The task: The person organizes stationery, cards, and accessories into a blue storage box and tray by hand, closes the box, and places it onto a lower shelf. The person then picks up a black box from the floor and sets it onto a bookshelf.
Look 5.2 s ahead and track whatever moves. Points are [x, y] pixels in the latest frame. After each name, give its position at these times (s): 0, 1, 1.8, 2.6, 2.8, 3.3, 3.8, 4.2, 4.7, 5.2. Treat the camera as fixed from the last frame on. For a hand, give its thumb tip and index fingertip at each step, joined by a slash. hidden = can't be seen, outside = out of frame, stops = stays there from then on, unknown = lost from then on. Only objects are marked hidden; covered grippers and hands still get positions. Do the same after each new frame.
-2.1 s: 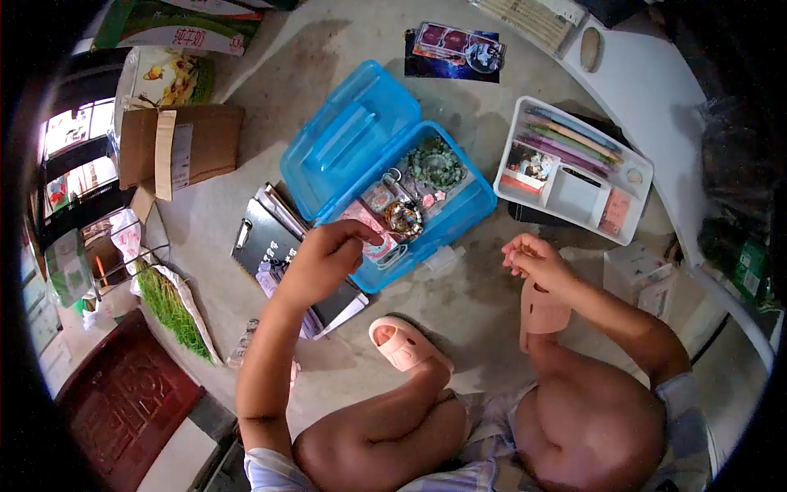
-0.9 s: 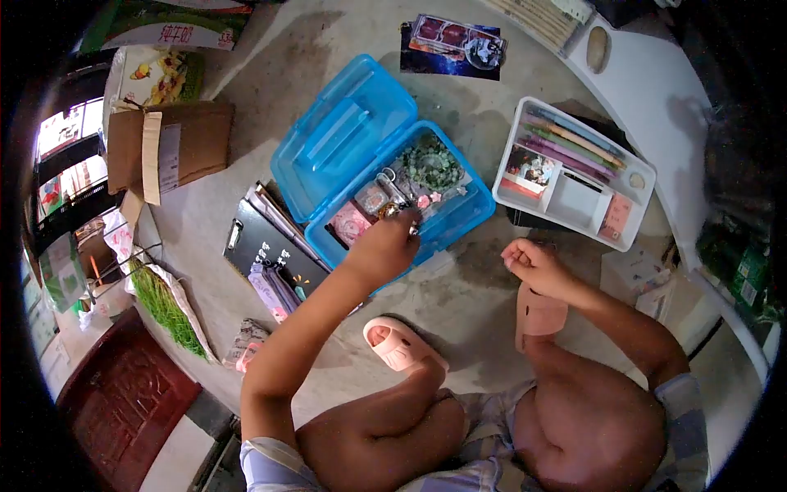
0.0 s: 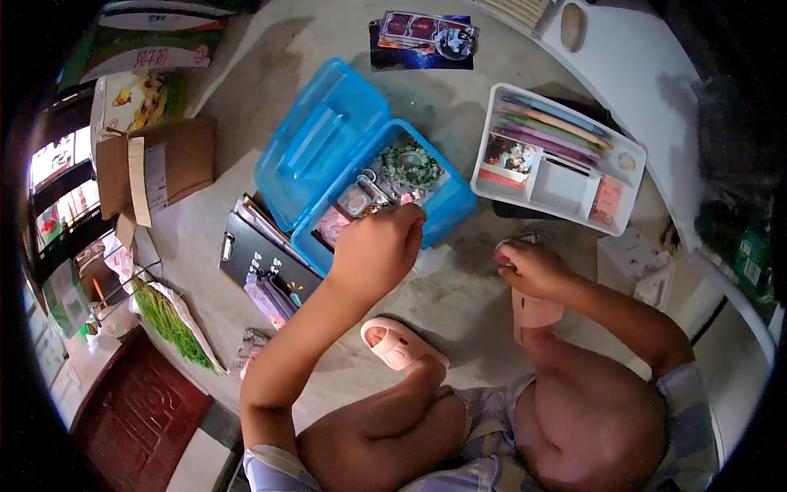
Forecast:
silver bangles: [374, 260] [374, 260] [374, 260] [374, 260] [374, 260] [366, 257] [363, 266] [528, 246] [548, 190] [549, 182]
thin chain necklace: hidden hidden [393, 215] [265, 283] [259, 292] [277, 311] hidden hidden hidden hidden
left hand: [413, 229]/[416, 222] [418, 214]/[421, 207] [405, 238]/[408, 234] [256, 293]/[256, 289] [250, 313]/[251, 308] [263, 340]/[265, 334] [276, 345]/[280, 340] [317, 323]/[322, 316] [361, 319]/[367, 312] [431, 317]/[441, 310]
right hand: [502, 271]/[502, 258] [502, 271]/[500, 257] [501, 269]/[501, 257] [402, 307]/[393, 296] [379, 301]/[361, 281] [381, 299]/[365, 274] [371, 292]/[353, 282] [529, 262]/[527, 251] [564, 194]/[567, 183] [575, 255]/[577, 222]

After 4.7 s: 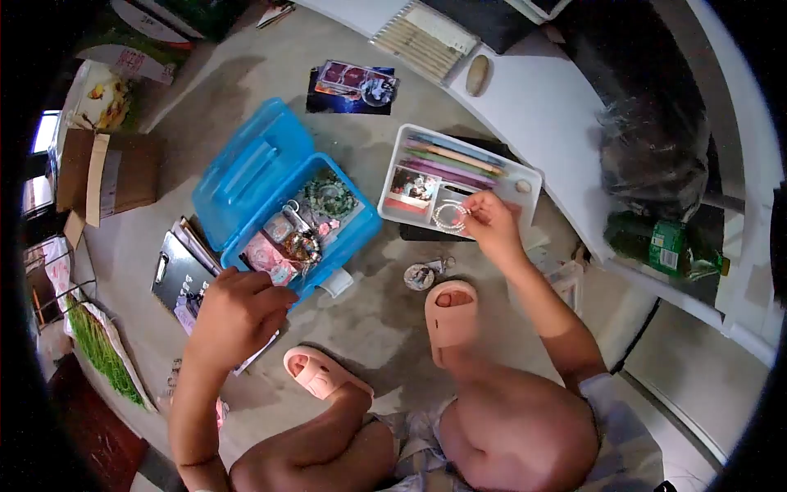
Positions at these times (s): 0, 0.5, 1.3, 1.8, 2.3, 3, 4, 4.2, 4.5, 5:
thin chain necklace: hidden hidden [487, 218] [511, 219] [512, 220] [503, 210] hidden hidden hidden hidden
left hand: [281, 310]/[286, 302] [340, 301]/[348, 293] [486, 216]/[486, 215] [501, 229]/[506, 227] [500, 235]/[505, 231] [487, 214]/[494, 209] [397, 224]/[405, 217] [391, 234]/[400, 222] [285, 272]/[294, 260] [274, 326]/[279, 321]
right hand: [462, 215]/[465, 205] [471, 259]/[469, 230] [484, 226]/[486, 217] [520, 205]/[524, 201] [520, 201]/[522, 199] [514, 207]/[514, 204] [481, 222]/[485, 223] [478, 220]/[484, 221] [503, 218]/[493, 207] [480, 231]/[475, 221]

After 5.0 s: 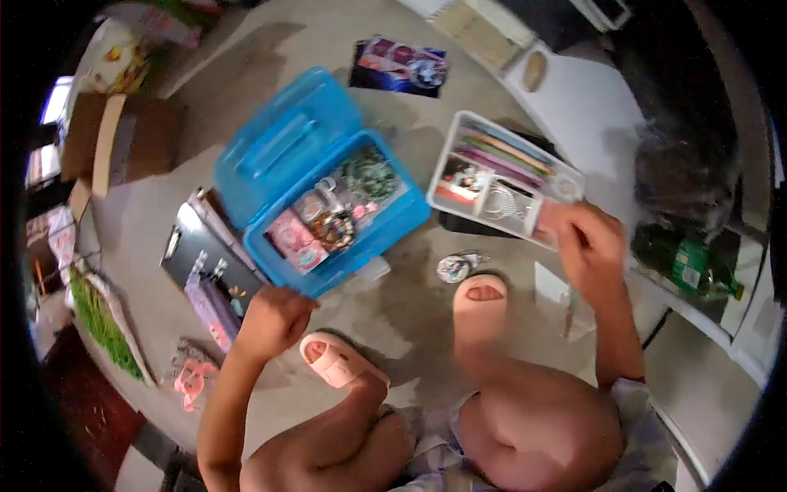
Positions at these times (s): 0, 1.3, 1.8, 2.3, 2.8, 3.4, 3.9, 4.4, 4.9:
left hand: [304, 315]/[309, 310] [327, 239]/[320, 227] [334, 206]/[330, 197] [322, 240]/[322, 232] [310, 250]/[312, 245] [256, 250]/[261, 243] [377, 376]/[373, 363] [361, 354]/[357, 344] [364, 348]/[368, 341]
right hand: [551, 235]/[546, 224] [560, 455]/[490, 467] [560, 446]/[499, 449] [533, 436]/[485, 439] [460, 336]/[450, 332] [436, 297]/[439, 290] [447, 294]/[450, 283] [466, 270]/[464, 249] [450, 281]/[453, 259]

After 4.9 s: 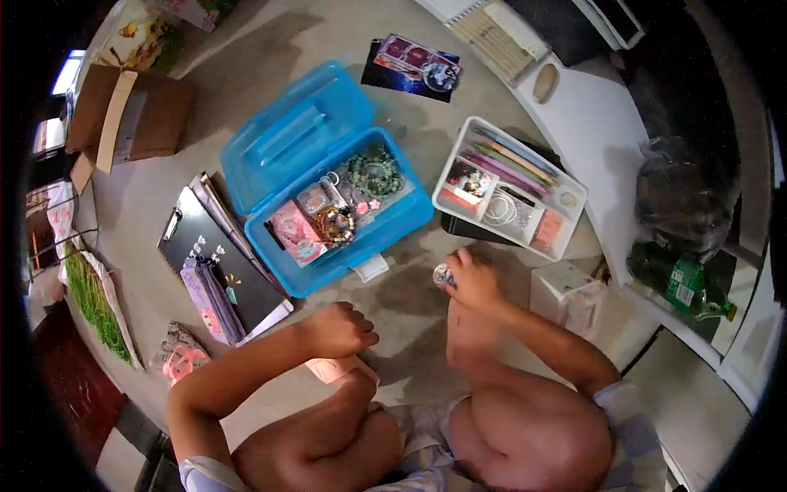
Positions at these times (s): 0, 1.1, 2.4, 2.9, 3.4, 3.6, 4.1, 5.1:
white round character badge: [443, 276] [399, 325] [371, 323] [380, 297] [390, 302] [393, 306] [392, 307] [407, 303]
small square picture keychain: hidden [453, 267] [368, 219] stops
left hand: [358, 344]/[362, 337] [392, 333]/[389, 319] [384, 335]/[378, 326] [392, 315]/[400, 308] [400, 322]/[403, 323] [400, 325]/[402, 326] [394, 326]/[397, 322] [405, 322]/[404, 317]
right hand: [447, 283]/[451, 262] [464, 273]/[465, 256] [373, 206]/[370, 203] [421, 288]/[419, 283] [412, 295]/[413, 294] [413, 300]/[416, 300] [409, 302]/[409, 303] [423, 300]/[422, 302]

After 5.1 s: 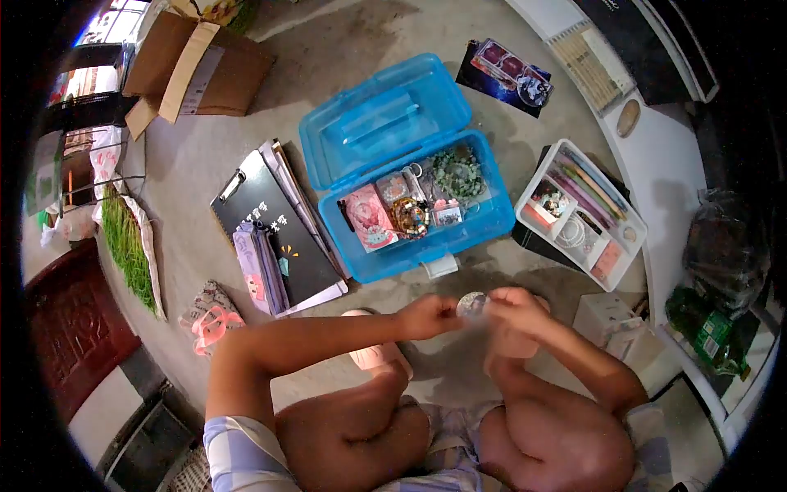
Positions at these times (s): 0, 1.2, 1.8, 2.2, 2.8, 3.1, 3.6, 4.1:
white round character badge: [473, 307] [509, 281] [575, 288] [609, 267] [608, 265] [608, 266] [614, 260] [614, 260]
left hand: [462, 325]/[461, 320] [467, 335]/[474, 335] [453, 309]/[458, 309] [454, 308]/[459, 309] [452, 313]/[456, 311] [456, 304]/[465, 302] [541, 95]/[516, 72] [548, 108]/[539, 81]
right hand: [485, 306]/[482, 308] [527, 270]/[525, 278] [587, 289]/[587, 284] [619, 268]/[621, 268] [613, 261]/[621, 255] [618, 264]/[624, 256] [653, 270]/[654, 271] [635, 249]/[636, 240]

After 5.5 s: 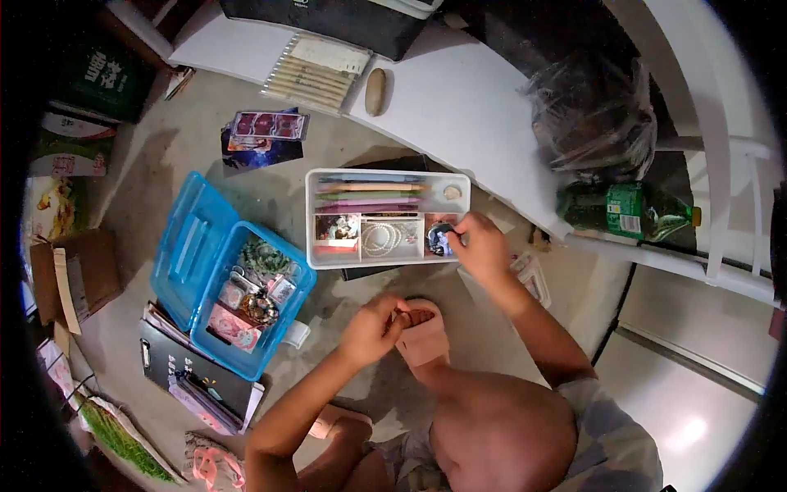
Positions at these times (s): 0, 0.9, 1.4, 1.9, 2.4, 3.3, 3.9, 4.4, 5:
long purple picture card: [268, 125] [257, 127] [258, 130] [246, 135] [389, 190] [342, 303] [353, 333] stops
left hand: [400, 317]/[404, 309] [379, 336]/[381, 321] [362, 345]/[363, 331] [368, 346]/[370, 331] [347, 299]/[352, 295] [281, 273]/[287, 250] [333, 337]/[274, 249] [337, 353]/[258, 259] [289, 321]/[274, 278]
right hand: [453, 235]/[463, 230] [269, 140]/[264, 118] [272, 149]/[269, 113] [253, 138]/[257, 124] [405, 180]/[395, 169] [356, 313]/[340, 294] [344, 331]/[336, 329] [369, 320]/[340, 335] [363, 313]/[335, 319]

